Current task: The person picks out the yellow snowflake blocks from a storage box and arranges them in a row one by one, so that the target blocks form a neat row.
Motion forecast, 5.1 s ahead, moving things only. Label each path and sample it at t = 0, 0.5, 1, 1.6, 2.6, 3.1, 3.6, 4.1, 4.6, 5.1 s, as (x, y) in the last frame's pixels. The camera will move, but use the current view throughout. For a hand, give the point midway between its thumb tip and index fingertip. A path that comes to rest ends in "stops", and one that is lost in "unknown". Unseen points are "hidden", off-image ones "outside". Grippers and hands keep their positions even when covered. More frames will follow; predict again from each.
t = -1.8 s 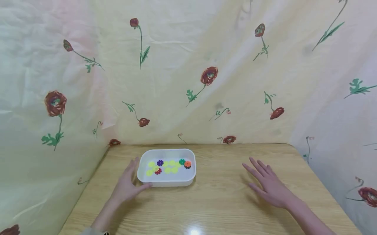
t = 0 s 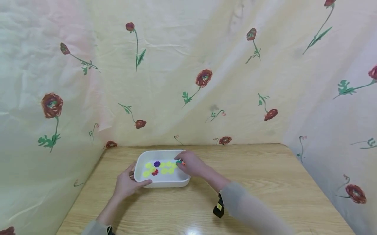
yellow snowflake block: (171, 171) (171, 171) (171, 173) (171, 173) (194, 148) (202, 154) (202, 159) (201, 163) (198, 167) (198, 167)
right hand: (182, 162) (176, 170) (177, 175) (177, 176) (199, 150) (206, 156) (207, 161) (205, 165) (204, 169) (204, 169)

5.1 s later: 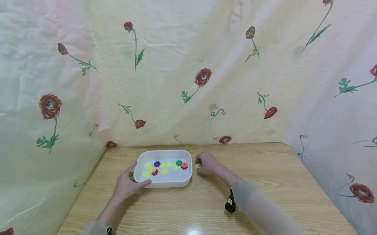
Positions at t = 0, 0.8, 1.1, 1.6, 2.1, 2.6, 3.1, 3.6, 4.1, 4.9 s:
right hand: (204, 168) (202, 153) (195, 151) (184, 156) (174, 162) (169, 168) (169, 174) (170, 176) (170, 177) (173, 169)

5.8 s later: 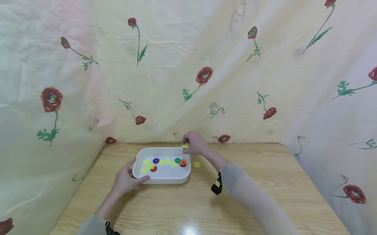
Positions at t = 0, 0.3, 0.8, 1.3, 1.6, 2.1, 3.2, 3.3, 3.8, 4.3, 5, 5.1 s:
yellow snowflake block: (186, 146) (191, 145) (201, 149) (204, 155) (205, 157) (206, 161) (204, 164) stops
right hand: (190, 148) (196, 148) (206, 151) (210, 156) (211, 159) (212, 163) (210, 166) (210, 166) (210, 166) (210, 161) (187, 152) (185, 153)

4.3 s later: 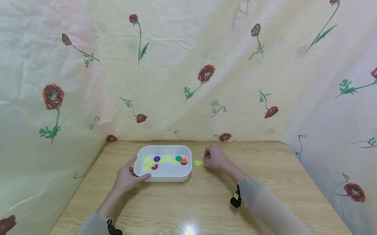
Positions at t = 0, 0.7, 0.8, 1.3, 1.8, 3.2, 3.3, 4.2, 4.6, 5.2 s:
yellow snowflake block: (168, 159) (168, 159) (168, 159) (168, 159) (167, 160) (173, 156) (176, 153) (208, 151) (212, 154) (213, 160)
right hand: (211, 159) (189, 150) (186, 151) (176, 156) (173, 163) (177, 158) (180, 156) (212, 152) (217, 155) (218, 162)

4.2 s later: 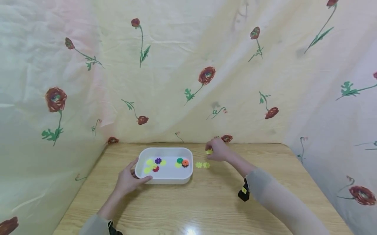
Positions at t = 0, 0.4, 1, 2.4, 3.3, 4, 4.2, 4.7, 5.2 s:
yellow snowflake block: (209, 152) (213, 155) (214, 161) stops
right hand: (213, 153) (218, 156) (219, 163) (216, 162) (187, 155) (182, 163) (183, 165) (182, 168) (182, 169)

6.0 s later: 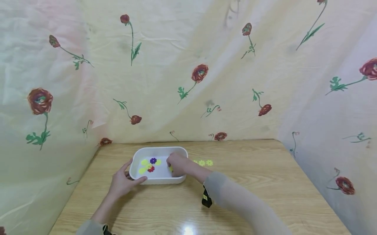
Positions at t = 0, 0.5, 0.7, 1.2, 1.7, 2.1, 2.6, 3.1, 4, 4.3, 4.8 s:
yellow snowflake block: (171, 169) (185, 152) (197, 147) (216, 150) (219, 156) (217, 160) (217, 161) (217, 161) (217, 161) (217, 161) hidden
right hand: (177, 171) (187, 154) (201, 148) (221, 151) (223, 156) (222, 161) (222, 163) (222, 163) (212, 150) (204, 146) (188, 144)

